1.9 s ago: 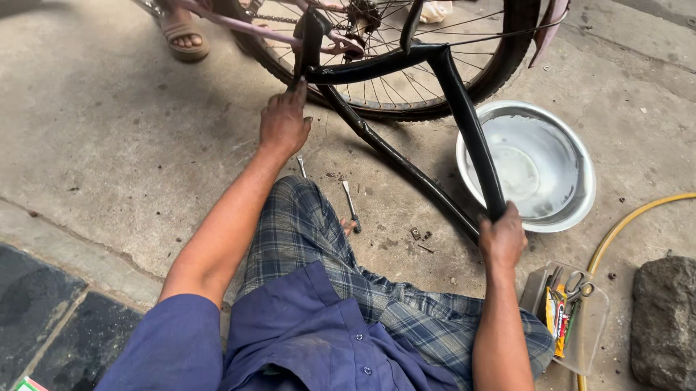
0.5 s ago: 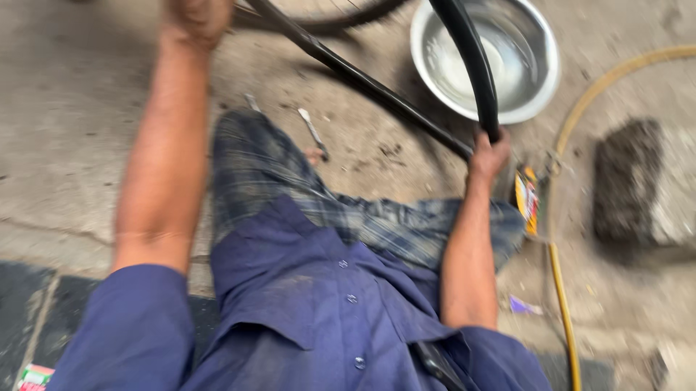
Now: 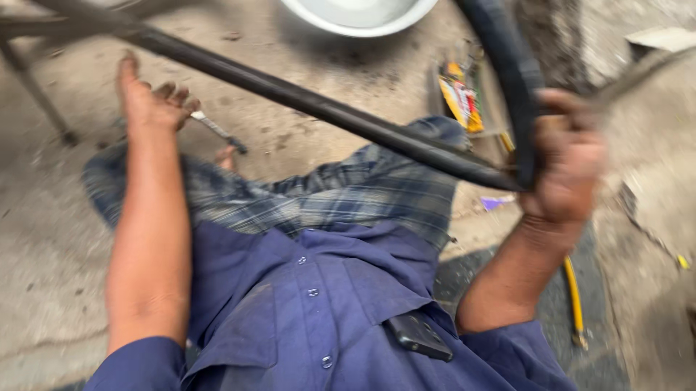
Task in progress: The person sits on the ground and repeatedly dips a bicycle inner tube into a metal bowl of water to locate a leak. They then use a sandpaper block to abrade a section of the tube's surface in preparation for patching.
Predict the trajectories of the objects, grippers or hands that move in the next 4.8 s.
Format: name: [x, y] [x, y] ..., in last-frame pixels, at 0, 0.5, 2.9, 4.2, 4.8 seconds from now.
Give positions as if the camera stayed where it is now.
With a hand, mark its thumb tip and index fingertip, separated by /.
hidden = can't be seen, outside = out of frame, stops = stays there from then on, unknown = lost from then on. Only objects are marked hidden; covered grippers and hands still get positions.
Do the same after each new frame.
black bicycle inner tube: [370, 128] [295, 157] [260, 135] [241, 111] [241, 112]
yellow air hose: [511, 147] [511, 147] [413, 58] [371, 33] [375, 34]
left hand: [129, 58]/[149, 75] [134, 47]/[159, 44] [90, 47]/[111, 40] [148, 17]/[167, 17] [153, 20]/[170, 24]
right hand: [536, 129]/[546, 103] [523, 209]/[506, 206] [115, 55]/[122, 22] outside outside

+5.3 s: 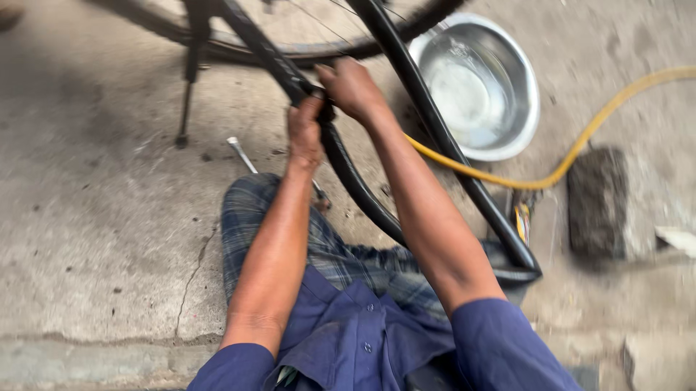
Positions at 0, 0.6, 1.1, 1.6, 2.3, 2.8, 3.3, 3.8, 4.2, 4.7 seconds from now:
black bicycle inner tube: [359, 190] [333, 181] [338, 208] [434, 248] [493, 231] [511, 250] [503, 231] [533, 208] [412, 158] [378, 165]
yellow air hose: [522, 185] [504, 180] [588, 198] [549, 234] [531, 250] [564, 268] stops
left hand: [318, 94]/[327, 99] [302, 97]/[313, 104] [301, 99]/[303, 99] [505, 175]/[497, 171] [533, 225]/[519, 221] [580, 246]/[575, 219] [620, 252]/[628, 219] [524, 264]/[516, 219] [396, 272]/[383, 208] [355, 257]/[361, 206]
right hand: [313, 65]/[331, 81] [307, 68]/[305, 81] [428, 112]/[425, 109] unknown

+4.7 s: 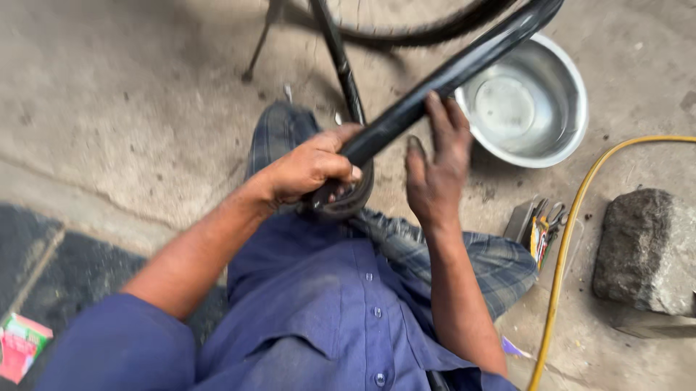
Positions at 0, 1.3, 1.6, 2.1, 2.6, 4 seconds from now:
black bicycle inner tube: [405, 114] [396, 164] [404, 154] [384, 154] [384, 161] [375, 161]
left hand: [359, 174]/[379, 138] [350, 251]/[371, 190] [357, 249]/[369, 186] [351, 238]/[366, 197] [348, 246]/[367, 188] [346, 241]/[363, 195]
right hand: [410, 140]/[429, 95] [361, 260]/[374, 217] [412, 274]/[388, 196] [460, 111]/[483, 75] [379, 215]/[385, 194] [469, 133]/[474, 117]

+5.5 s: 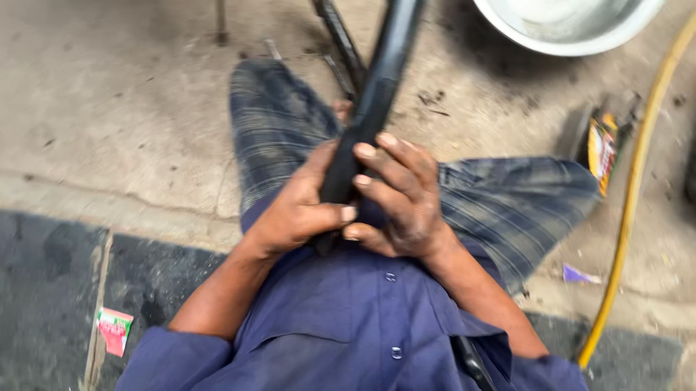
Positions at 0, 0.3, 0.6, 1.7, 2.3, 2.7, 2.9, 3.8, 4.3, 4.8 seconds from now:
black bicycle inner tube: [372, 109] [367, 114] [365, 106] [367, 96] [352, 89] [341, 96] [351, 101] [372, 131] [390, 90] [325, 54]
sandpaper block: [576, 133] [576, 133] [576, 133] [598, 122] [672, 175] [392, 187] [368, 196] [337, 193] [421, 61] [398, 139]
yellow patch kit packet: [601, 152] [601, 152] [601, 152] [650, 163] [610, 158] stops
left hand: [347, 215]/[356, 146] [348, 215]/[363, 145] [350, 209]/[357, 138] [347, 203]/[356, 134] [344, 183]/[346, 118] [337, 181]/[330, 104] [342, 187]/[343, 112] [371, 178]/[397, 128] [364, 175]/[381, 118] [319, 140]/[310, 64]
right hand: [345, 234]/[362, 181] [439, 157]/[462, 131] [600, 120]/[621, 117] [591, 141]/[635, 126] outside [433, 138]/[452, 97] [430, 145]/[490, 74] [408, 71]/[436, 13] outside [416, 106]/[441, 53]

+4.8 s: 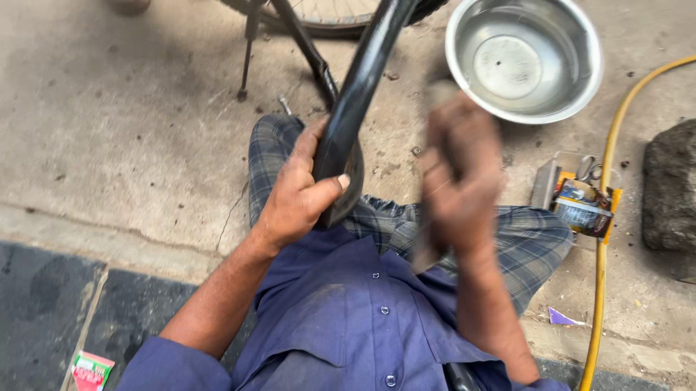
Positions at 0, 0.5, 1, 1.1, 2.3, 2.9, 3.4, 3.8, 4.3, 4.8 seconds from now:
black bicycle inner tube: [348, 114] [400, 87] [386, 134] [409, 118] [397, 121] [314, 125] [375, 124] [383, 126] [378, 114] [363, 119]
sandpaper block: [435, 174] [386, 193] [409, 110] [451, 71] [435, 80] [421, 173] [421, 89] [418, 85] [445, 82] [402, 166]
left hand: [339, 184]/[333, 122] [358, 180]/[381, 128] [366, 190]/[388, 146] [370, 187]/[392, 144] [363, 191]/[383, 153] [304, 176]/[302, 138] [348, 186]/[366, 160] [349, 191]/[370, 164] [339, 189]/[357, 154] [334, 189]/[348, 149]
right hand: [422, 158]/[442, 118] [412, 120]/[431, 81] [411, 86]/[436, 61] [464, 26]/[486, 17] [462, 35]/[485, 10] [417, 139]/[430, 112] [436, 27]/outside [431, 50]/[453, 19] [432, 51]/[449, 25] [404, 120]/[412, 94]

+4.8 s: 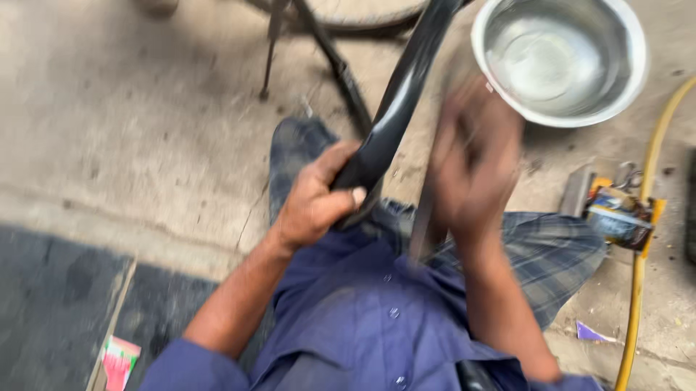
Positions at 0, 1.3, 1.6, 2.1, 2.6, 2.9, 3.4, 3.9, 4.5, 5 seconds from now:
black bicycle inner tube: [391, 122] [384, 133] [417, 125] [405, 100] [360, 112] [411, 123] [418, 120] [399, 118] [401, 102] [344, 125]
sandpaper block: [433, 174] [428, 196] [466, 84] [462, 100] [415, 178] [449, 87] [452, 96] [470, 107] [391, 199] [426, 168]
left hand: [359, 195]/[374, 153] [356, 194]/[376, 159] [378, 205]/[391, 170] [360, 183]/[380, 155] [334, 179]/[355, 133] [374, 192]/[396, 149] [371, 188]/[399, 151] [359, 186]/[384, 141] [360, 196]/[381, 151] [338, 173]/[328, 136]
right hand: [437, 125]/[447, 96] [437, 122]/[450, 97] [468, 54]/[495, 19] [469, 81]/[491, 49] [404, 171]/[420, 129] [468, 23]/outside [472, 64]/[498, 33] [459, 89]/[483, 56] [402, 139]/[411, 100] [423, 141]/[437, 112]

